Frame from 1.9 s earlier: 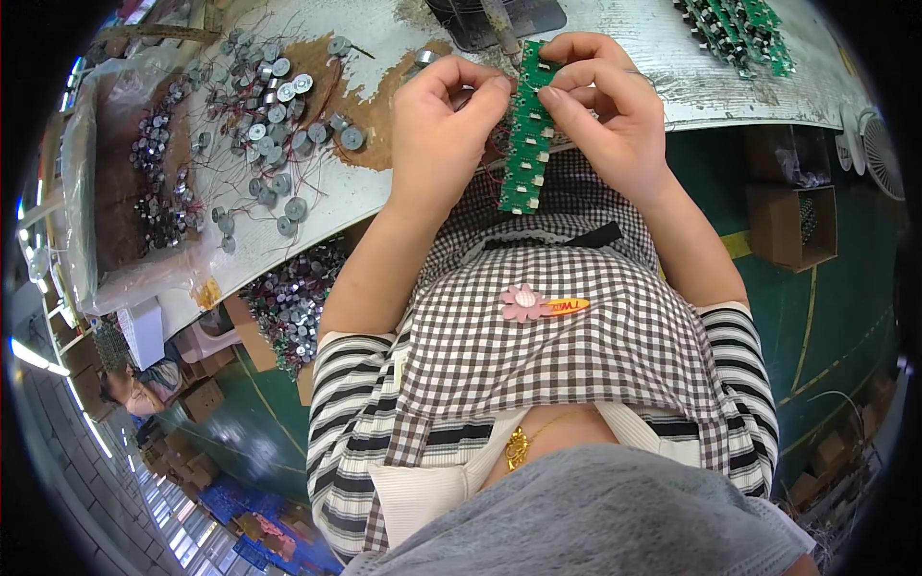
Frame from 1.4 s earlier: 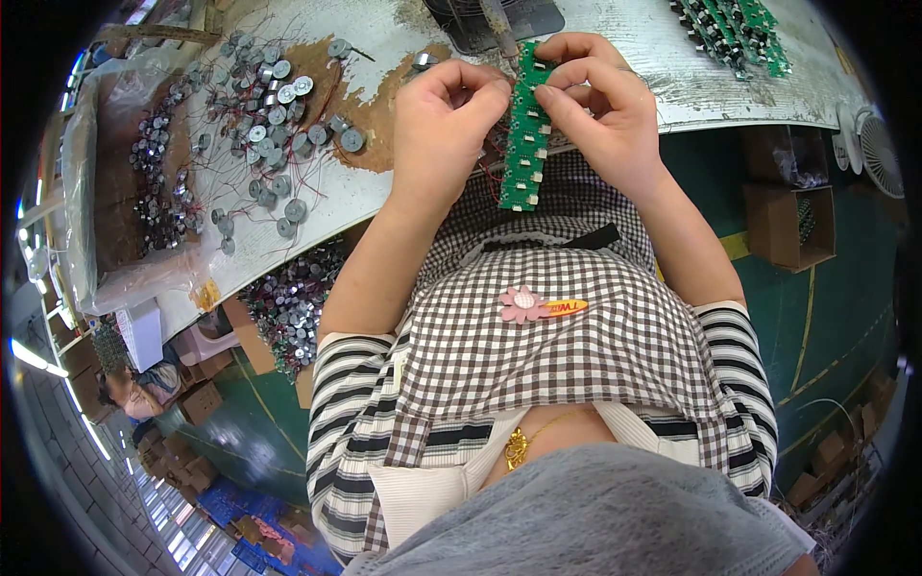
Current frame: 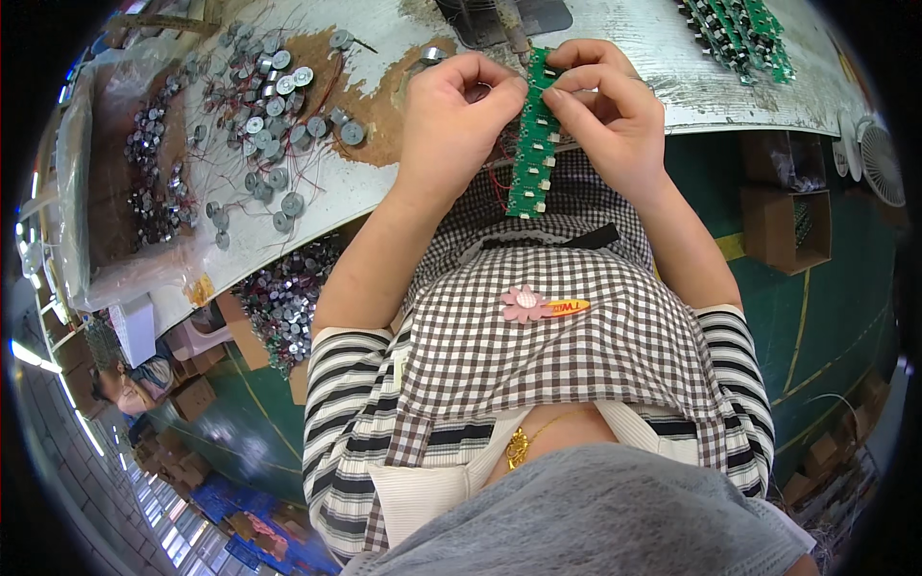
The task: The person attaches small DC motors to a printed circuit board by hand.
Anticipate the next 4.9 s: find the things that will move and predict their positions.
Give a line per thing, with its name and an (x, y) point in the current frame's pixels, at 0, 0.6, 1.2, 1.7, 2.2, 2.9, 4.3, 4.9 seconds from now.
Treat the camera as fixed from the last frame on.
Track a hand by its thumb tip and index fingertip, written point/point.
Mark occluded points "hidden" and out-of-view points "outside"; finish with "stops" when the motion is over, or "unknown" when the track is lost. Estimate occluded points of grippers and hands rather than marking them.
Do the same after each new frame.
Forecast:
green circuit board strip: (536, 134) (519, 131) (521, 129) (523, 127) (516, 140) (506, 144) (517, 147) (515, 158)
small silver motor with wires: (351, 132) (351, 132) (344, 130) (373, 134) (406, 123) (462, 107) (473, 99) (475, 108)
left hand: (520, 85)/(516, 86) (339, 65)/(311, 59) (363, 125)/(337, 124) (390, 124)/(379, 99) (366, 101)/(369, 100) (501, 95)/(492, 93) (516, 90)/(509, 84) (518, 96)/(510, 95)

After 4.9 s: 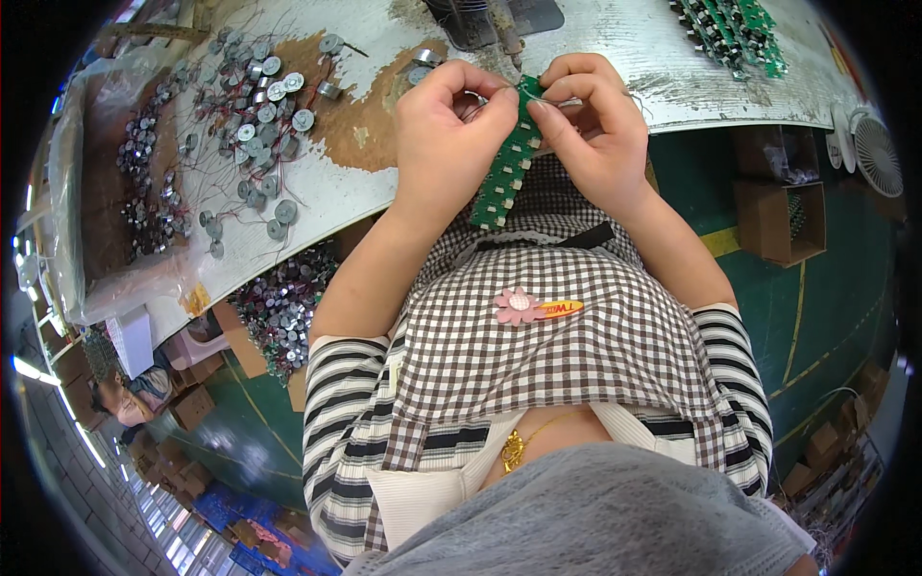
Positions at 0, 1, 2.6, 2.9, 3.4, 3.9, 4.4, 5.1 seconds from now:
green circuit board strip: (509, 156) (474, 148) (374, 129) (366, 132) (383, 139) (360, 240) hidden hidden
left hand: (511, 94)/(502, 93) (419, 113)/(437, 102) (347, 123)/(363, 110) (363, 139)/(388, 122) (385, 145)/(402, 151) (349, 247)/(355, 235) (394, 231)/(385, 208) (478, 142)/(479, 159)
right hand: (538, 108)/(549, 100) (469, 133)/(467, 123) (400, 161)/(407, 153) (407, 149)/(435, 150) (435, 141)/(436, 131) (450, 163)/(444, 148) (458, 181)/(425, 163) (524, 176)/(530, 150)

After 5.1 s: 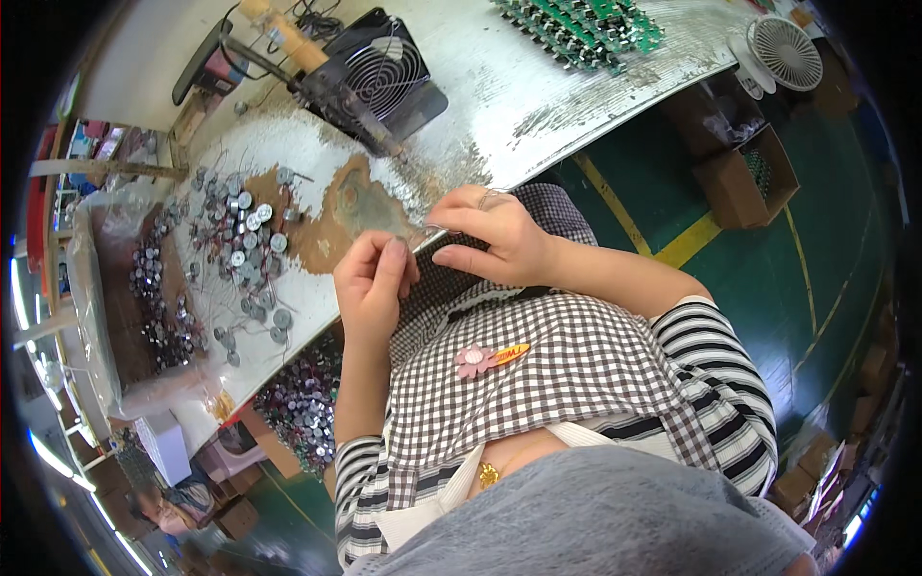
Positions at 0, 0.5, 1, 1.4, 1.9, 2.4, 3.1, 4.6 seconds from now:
green circuit board strip: (622, 17) (622, 17) outside outside outside outside (402, 235) (396, 195)
left hand: (397, 240)/(405, 252) (383, 224)/(393, 236) (387, 229)/(399, 243) (406, 229)/(417, 243) unknown
right hand: (442, 255)/(440, 232) (625, 2)/(633, 5) outside outside outside outside (483, 256)/(485, 250) (457, 188)/(458, 186)

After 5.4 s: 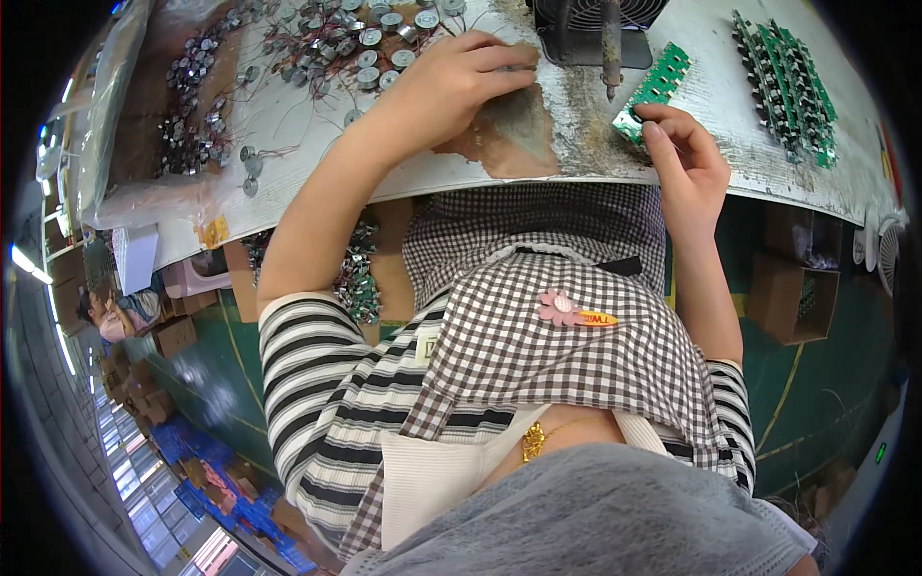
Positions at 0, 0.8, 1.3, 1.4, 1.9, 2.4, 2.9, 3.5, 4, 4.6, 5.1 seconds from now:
small silver motor with wires: hidden (468, 155) (486, 194) (502, 187) (532, 194) (542, 180) (541, 175) hidden hidden hidden (539, 175)
left hand: (485, 88)/(528, 71) (498, 110)/(479, 123) (533, 121)/(533, 120) (549, 132)/(549, 133) (590, 127)/(585, 126) (593, 111)/(594, 107) (592, 114)/(591, 112) (599, 112)/(597, 109) (597, 121)/(590, 119) (596, 134)/(588, 127) (594, 134)/(587, 127)
right hand: (651, 128)/(652, 133) (641, 127)/(641, 125) (629, 128)/(631, 125) (630, 130)/(632, 128) (641, 133)/(648, 137) (654, 125)/(659, 125) (648, 127)/(653, 129) (647, 120)/(654, 126) (641, 128)/(653, 134) (669, 123)/(665, 121) (666, 127)/(660, 124)

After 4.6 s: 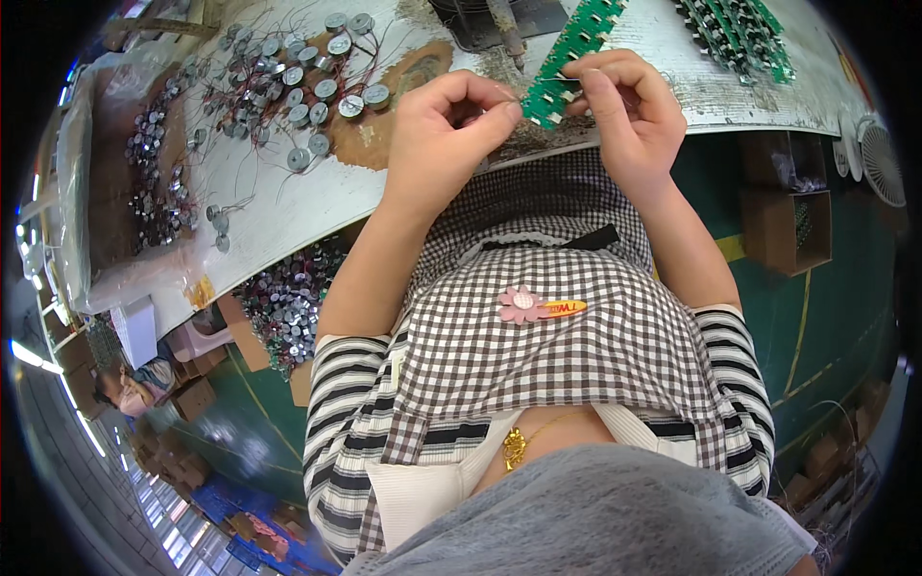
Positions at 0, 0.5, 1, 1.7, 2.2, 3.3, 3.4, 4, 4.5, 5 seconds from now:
green circuit board strip: (572, 58) (574, 59) (559, 45) (573, 55) (571, 56) (558, 65) (557, 63) (553, 50) (556, 64) (554, 56)
small silver motor with wires: hidden (483, 166) (464, 120) (436, 58) stops
small silver motor with wires: hidden hidden hidden hidden (283, 77) (443, 105) (460, 110) (470, 98) (474, 106) (472, 97)
left hand: (519, 111)/(511, 105) (519, 111)/(511, 106) (514, 91)/(507, 92) (379, 60)/(367, 53) (221, 59)/(219, 55) (507, 103)/(499, 100) (507, 101)/(498, 95) (511, 82)/(506, 82) (518, 94)/(511, 94) (511, 80)/(505, 83)
right hand: (592, 77)/(588, 76) (590, 82)/(585, 80) (572, 74)/(574, 78) (582, 77)/(586, 85) (583, 77)/(585, 84) (562, 87)/(573, 93) unknown

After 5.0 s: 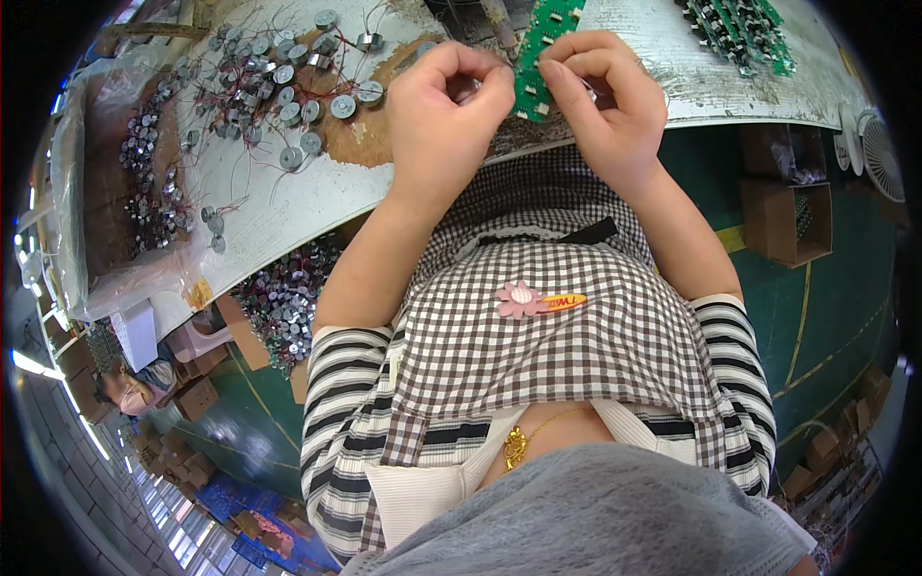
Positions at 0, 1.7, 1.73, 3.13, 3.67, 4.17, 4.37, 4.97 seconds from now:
green circuit board strip: (547, 48) (543, 71) (543, 70) (543, 68) (540, 66) (539, 73) stops
small silver motor with wires: (464, 91) (401, 74) stops
small silver motor with wires: hidden hidden hidden hidden (458, 90) (435, 73) (426, 67) (426, 67)
left hand: (504, 73)/(497, 76) (489, 92)/(484, 97) (490, 91)/(485, 95) (507, 86)/(505, 90) (503, 82)/(501, 86) (458, 48)/(441, 32) (379, 41)/(366, 39) (375, 53)/(382, 45)
right hand: (549, 71)/(560, 72) (552, 87)/(565, 91) (552, 87)/(565, 91) (560, 93)/(566, 96) (552, 87)/(560, 86) (585, 70)/(583, 74) (578, 74)/(575, 80) (548, 85)/(567, 87)

